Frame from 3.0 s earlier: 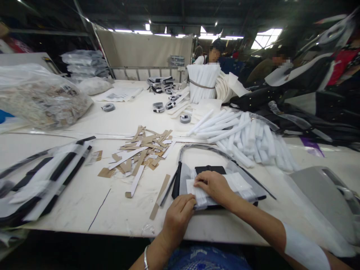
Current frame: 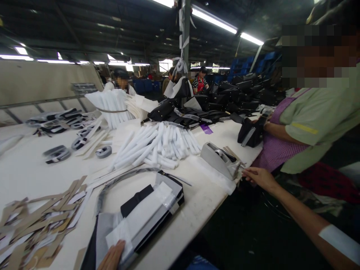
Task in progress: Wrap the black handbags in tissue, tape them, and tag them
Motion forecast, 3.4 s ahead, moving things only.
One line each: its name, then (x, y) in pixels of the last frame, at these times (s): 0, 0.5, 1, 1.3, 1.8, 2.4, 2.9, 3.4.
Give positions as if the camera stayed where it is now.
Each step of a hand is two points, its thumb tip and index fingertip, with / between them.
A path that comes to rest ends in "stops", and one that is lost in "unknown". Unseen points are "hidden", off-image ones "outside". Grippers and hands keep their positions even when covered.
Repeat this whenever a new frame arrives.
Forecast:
long piece of clear tape: (241, 173) (204, 191) (114, 250) (116, 249) (118, 244) (119, 239) (122, 232) (118, 237)
right hand: (244, 172)/(243, 175) (210, 198)/(206, 199) (116, 246)/(123, 241) (122, 235)/(122, 233) (121, 236)/(122, 230) (117, 232)/(124, 210) (108, 211)/(117, 206) (117, 235)/(108, 212)

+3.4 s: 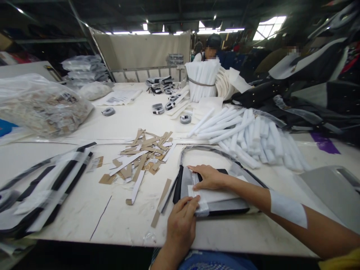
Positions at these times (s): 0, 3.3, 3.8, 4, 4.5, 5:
black handbag wrapped in tissue: (217, 194) hidden hidden hidden (276, 253) outside
rolled strap wrapped in tissue: (185, 119) (185, 119) (185, 122) (186, 120) (234, 97) (253, 192)
left hand: (188, 213)/(199, 198) (186, 124)/(184, 122) (191, 123)/(189, 121) (190, 116)/(187, 119) (338, 48)/(267, 93) (258, 157)/(225, 171)

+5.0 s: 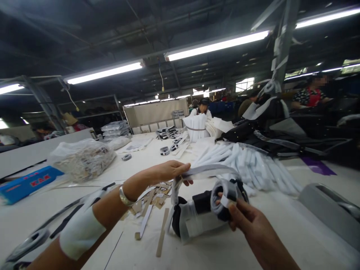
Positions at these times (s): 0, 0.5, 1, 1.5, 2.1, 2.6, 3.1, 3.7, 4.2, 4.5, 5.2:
black handbag wrapped in tissue: (202, 214) (213, 225) (215, 226) (221, 223) (211, 216) (205, 219) (211, 219) (211, 226) stops
rolled strap wrapped in tissue: (224, 200) (205, 193) (206, 192) (209, 192) (190, 195) (188, 196) (193, 193) (198, 193) (201, 192) (200, 196) (204, 195)
brown and white cardboard strip: (163, 232) (163, 232) (163, 232) (163, 232) hidden hidden (164, 255) (217, 213) (209, 206) (209, 199) (210, 190)
left hand: (195, 166)/(192, 178) (211, 178)/(208, 182) (209, 180)/(202, 176) (211, 180)/(206, 185) (207, 186)/(205, 186) (205, 189)/(205, 187) (208, 185)/(205, 186) (211, 184)/(204, 188) (212, 187)/(205, 185) (215, 188)/(202, 175) (213, 184)/(208, 182)
right hand: (227, 202)/(218, 196) (210, 190)/(203, 188) (207, 187)/(200, 185) (212, 191)/(203, 187) (150, 245)/(157, 222) (163, 236)/(161, 221) (154, 263)/outside (213, 211)/(209, 206) (214, 195)/(208, 195) (215, 186)/(208, 193) (231, 199)/(219, 193)

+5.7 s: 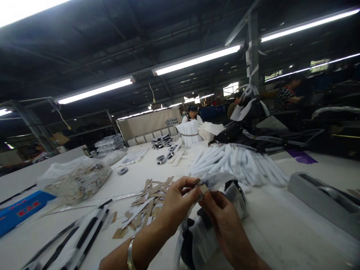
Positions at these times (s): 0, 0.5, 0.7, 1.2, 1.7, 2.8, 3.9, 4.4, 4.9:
brown and white cardboard strip: (204, 190) (201, 185) (200, 187) (202, 190) (201, 188) (197, 187) (196, 185) (204, 189) (203, 189)
short piece of clear tape: hidden hidden hidden hidden hidden hidden outside (215, 203) (202, 191)
left hand: (204, 187)/(199, 184) (200, 186)/(202, 191) (199, 187)/(201, 193) (195, 199)/(199, 182) (198, 200)/(202, 180) (206, 182)/(196, 179) (204, 183)/(195, 177) (207, 192)/(201, 185) (204, 199)/(202, 189)
right hand: (205, 192)/(200, 192) (204, 191)/(199, 192) (203, 191)/(199, 194) (201, 194)/(199, 192) (205, 193)/(200, 193) outside outside (219, 202)/(215, 208) (204, 193)/(207, 206)

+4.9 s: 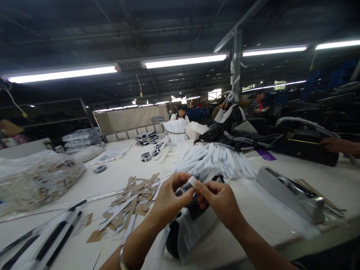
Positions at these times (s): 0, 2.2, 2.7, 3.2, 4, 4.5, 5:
rolled strap wrapped in tissue: (188, 187) (196, 190) stops
hang tag with string loop: hidden (131, 221) (119, 235) (125, 193) (170, 213) (191, 215) (211, 235)
left hand: (194, 188)/(193, 179) (130, 225)/(127, 228) (128, 206)/(127, 208) (119, 176)/(121, 172) (166, 187)/(168, 186) (184, 216)/(188, 214) (178, 207)/(181, 222)

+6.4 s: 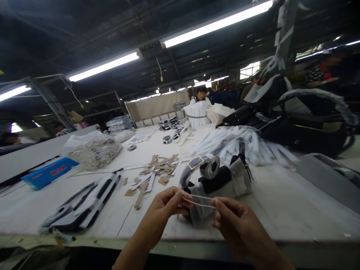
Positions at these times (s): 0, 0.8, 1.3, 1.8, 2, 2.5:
hang tag with string loop: (215, 205) (195, 186) (198, 193) (193, 191) (184, 184) (185, 189)
left hand: (181, 190)/(186, 196) (192, 178)/(196, 179) (170, 168)/(173, 170) (180, 184)/(182, 173) (183, 190)/(183, 174) (185, 188)/(190, 179)
right hand: (216, 204)/(210, 205) (190, 180)/(191, 174) (200, 200)/(200, 185) (195, 192)/(189, 189) (186, 183)/(180, 179) (188, 189)/(177, 178)

